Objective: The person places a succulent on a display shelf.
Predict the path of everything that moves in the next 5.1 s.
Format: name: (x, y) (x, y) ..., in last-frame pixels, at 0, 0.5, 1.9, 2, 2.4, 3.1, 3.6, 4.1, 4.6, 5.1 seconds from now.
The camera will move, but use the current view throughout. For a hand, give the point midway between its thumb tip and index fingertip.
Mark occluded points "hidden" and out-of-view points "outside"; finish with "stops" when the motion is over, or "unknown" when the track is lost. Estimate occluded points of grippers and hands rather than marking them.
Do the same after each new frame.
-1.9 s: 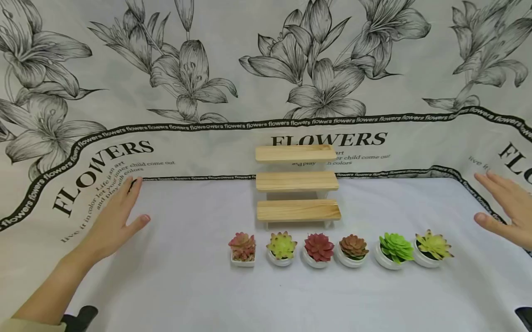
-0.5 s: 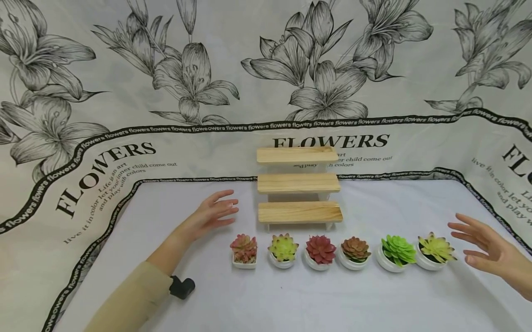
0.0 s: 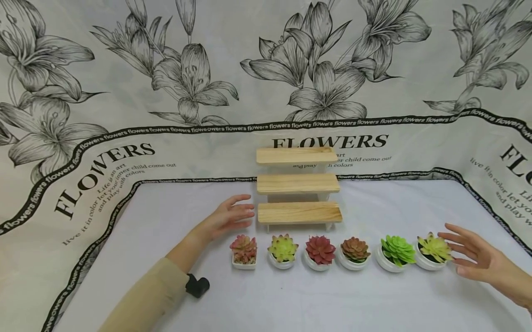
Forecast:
yellow-green succulent in round white pot: (433, 252) (433, 252) (436, 248) (438, 246) (447, 239) (440, 215) (414, 193) (396, 174) (376, 163) (349, 158)
left hand: (257, 203) (269, 208) stops
right hand: (452, 239) (442, 245) (441, 242) (444, 241) (448, 234) (447, 212) (422, 192) (405, 174) (384, 161) (356, 156)

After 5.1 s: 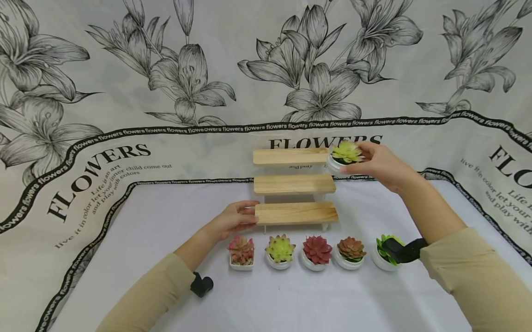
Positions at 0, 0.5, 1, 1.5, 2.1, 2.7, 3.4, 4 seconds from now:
yellow-green succulent in round white pot: (345, 158) (318, 153) (295, 149) (278, 148) (274, 146) stops
right hand: (351, 156) (326, 152) (303, 149) (286, 148) (285, 143) (306, 145) (343, 151) (367, 167)

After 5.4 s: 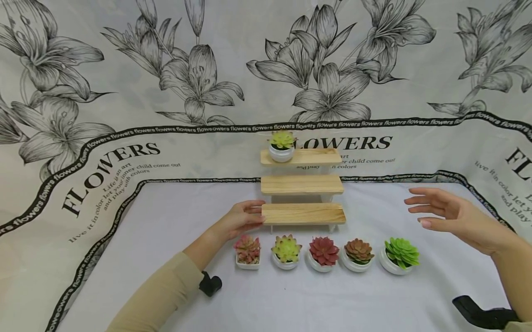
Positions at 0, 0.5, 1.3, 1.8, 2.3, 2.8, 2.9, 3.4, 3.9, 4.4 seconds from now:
right hand: (421, 205) (424, 220) (422, 238) (418, 247) (411, 252) (404, 255) (402, 255) (400, 254) (404, 249) (406, 243)

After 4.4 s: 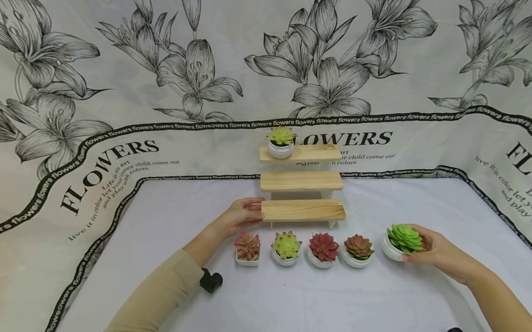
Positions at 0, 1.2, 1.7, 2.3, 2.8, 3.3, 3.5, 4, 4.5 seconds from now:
bright green succulent in round white pot: (402, 242) (397, 218) (389, 195) (371, 166) (348, 148) (334, 144) (330, 143) (324, 141) (324, 141)
right hand: (406, 239) (401, 217) (392, 196) (374, 168) (352, 148) (338, 142) (334, 142) (331, 140) (343, 140)

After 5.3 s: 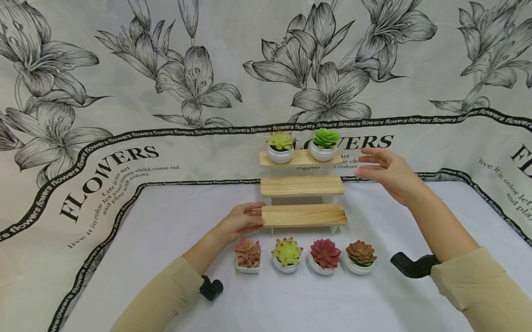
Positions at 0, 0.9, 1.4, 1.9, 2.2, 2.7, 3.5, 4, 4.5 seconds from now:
brown succulent in round white pot: (360, 257) (360, 257) (360, 257) (360, 257) (360, 257) (360, 257) (359, 256) (362, 253) (367, 240)
right hand: (365, 158) (371, 197) (375, 215) (376, 232) (374, 239) (371, 249) (365, 254) (367, 250) (373, 238)

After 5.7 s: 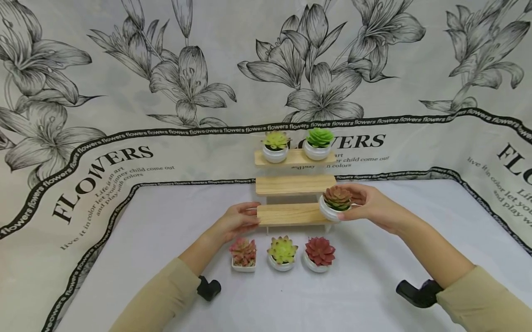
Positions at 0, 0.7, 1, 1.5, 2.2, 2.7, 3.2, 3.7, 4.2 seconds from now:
brown succulent in round white pot: (335, 203) (326, 191) (324, 184) (311, 178) (293, 177) (285, 178) stops
right hand: (342, 201) (334, 189) (331, 182) (319, 176) (302, 176) (292, 177) stops

